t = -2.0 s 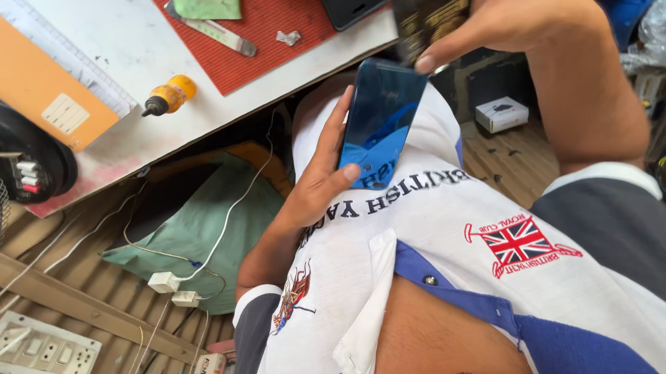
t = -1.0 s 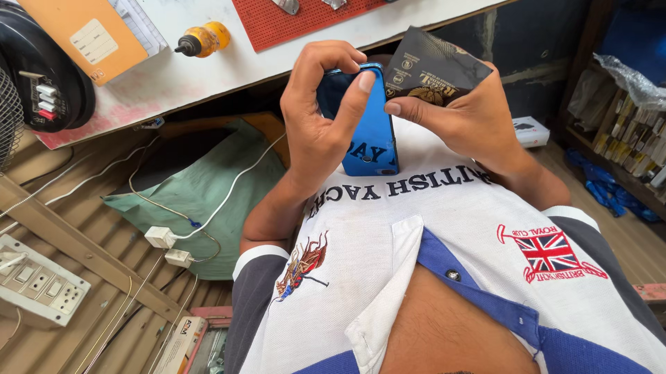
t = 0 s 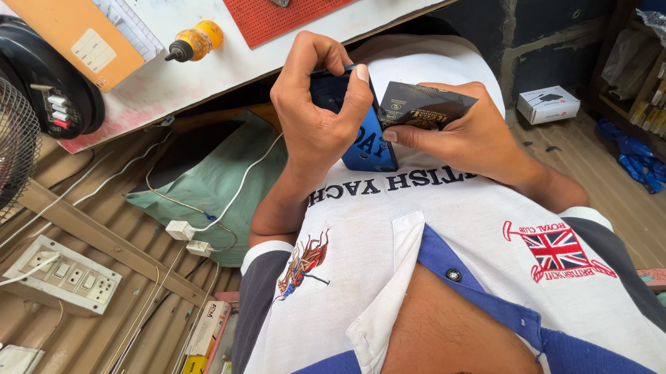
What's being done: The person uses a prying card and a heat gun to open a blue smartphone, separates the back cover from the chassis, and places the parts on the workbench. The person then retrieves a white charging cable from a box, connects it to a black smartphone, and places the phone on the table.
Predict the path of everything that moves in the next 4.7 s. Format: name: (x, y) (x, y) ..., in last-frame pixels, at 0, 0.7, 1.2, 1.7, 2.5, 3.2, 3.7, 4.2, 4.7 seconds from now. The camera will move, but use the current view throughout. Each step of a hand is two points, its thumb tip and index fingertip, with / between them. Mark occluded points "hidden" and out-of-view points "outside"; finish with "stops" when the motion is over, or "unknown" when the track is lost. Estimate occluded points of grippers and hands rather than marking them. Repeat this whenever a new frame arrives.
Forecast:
blue smartphone chassis: (366, 121) (355, 112) (336, 120) (337, 115) (341, 58) (344, 60) (340, 60) (342, 59) (346, 57)
phone back cover: (359, 123) (336, 119) (321, 130) (316, 130) (315, 71) stops
black and gold prying card: (425, 107) (443, 96) outside (220, 33) stops
left hand: (359, 69)/(339, 71) (317, 63)/(305, 64) (287, 79)/(281, 74) (287, 84)/(283, 68) (325, 55)/(278, 5) (313, 49)/(274, 6) (307, 50)/(267, 2) stops
right hand: (389, 140)/(389, 123) (415, 112)/(418, 92) (360, 25)/outside (356, 154)/(316, 89) (361, 102)/(332, 27) (358, 96)/(332, 23) (355, 98)/(330, 26) (357, 97)/(331, 27) (363, 94)/(334, 22)

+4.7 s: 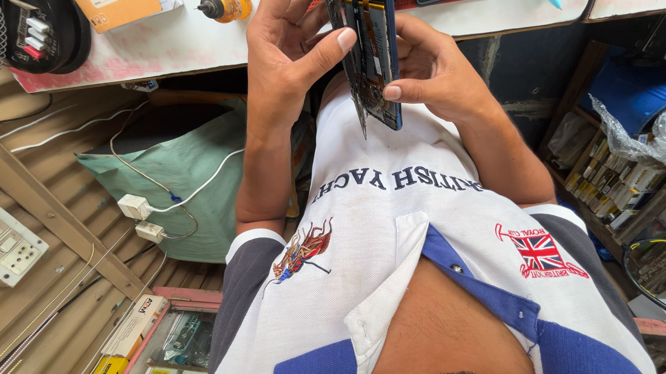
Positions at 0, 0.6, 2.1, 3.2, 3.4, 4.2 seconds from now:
blue smartphone chassis: (379, 57) (381, 52) (403, 50) (403, 21) (411, 21) (417, 58)
phone back cover: (350, 64) (345, 60) (333, 62) (336, 48) (349, 54) (374, 88)
left hand: (346, 39)/outside (338, 36)/outside (308, 36)/outside (317, 15)/outside (353, 4)/outside outside
right hand: (385, 95)/(370, 25) (393, 93)/(376, 28) (436, 72)/(402, 31) (425, 44)/(407, 3) (422, 14)/outside outside

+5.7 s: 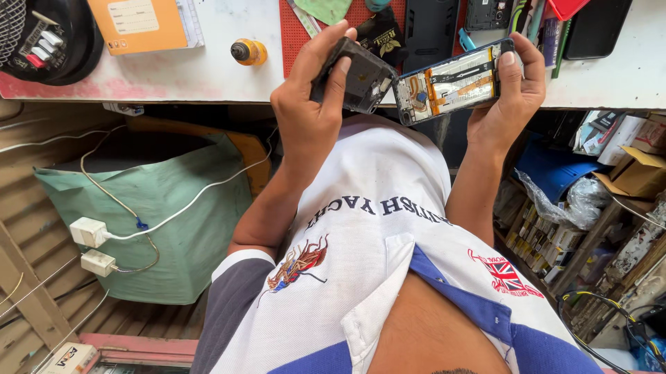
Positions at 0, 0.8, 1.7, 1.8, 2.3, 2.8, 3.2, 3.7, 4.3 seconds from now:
blue smartphone chassis: (455, 83) (465, 85) (508, 94) (508, 95) (472, 102) (431, 96) (362, 91) (300, 68) (268, 48)
phone back cover: (357, 76) (375, 83) (379, 54) (380, 52) (345, 89) (293, 8) outside stops
left hand: (345, 60)/(341, 30) (351, 70)/(346, 38) (350, 79)/(345, 57) (355, 81)/(351, 53) (324, 114)/(328, 93) (293, 41)/(280, 22) (301, 73)/(306, 64) (281, 61)/(284, 52) (235, 67)/(195, 43)
right hand: (510, 57)/(515, 39) (518, 58)/(517, 43) (558, 88)/(564, 71) (557, 89)/(563, 72) (506, 93)/(507, 69) (465, 76)/(459, 61) (394, 112)/(389, 85) (318, 109)/(317, 66) (281, 85)/(284, 46)

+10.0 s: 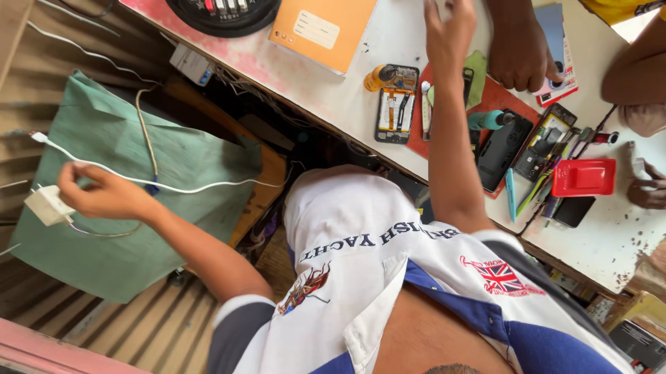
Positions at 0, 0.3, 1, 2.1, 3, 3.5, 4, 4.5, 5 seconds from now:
white cable box: hidden hidden (325, 65) (274, 86) (357, 83) (426, 68) outside (319, 35) (319, 35)
coiled white charging cable: hidden hidden hidden hidden hidden (412, 129) (450, 122) (347, 108) (333, 109)
left hand: (73, 161)/(66, 159) (168, 147)/(163, 140) (368, 110)/(360, 64) (290, 125)/(305, 75) (407, 176)/(377, 100) (421, 66)/(419, 42) (349, 13)/outside (368, 101)/(391, 71) (343, 99)/(365, 98)

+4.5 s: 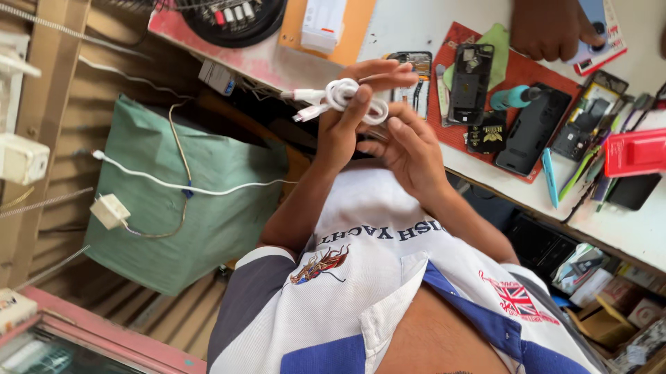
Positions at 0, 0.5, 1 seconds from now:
coiled white charging cable: (349, 100) (341, 103) (233, 117)
left hand: (367, 91)/(392, 57) (349, 92)/(373, 88) (260, 111)/(257, 108)
right hand: (397, 120)/(386, 103) (362, 124)/(361, 116) (332, 172)/(332, 165)

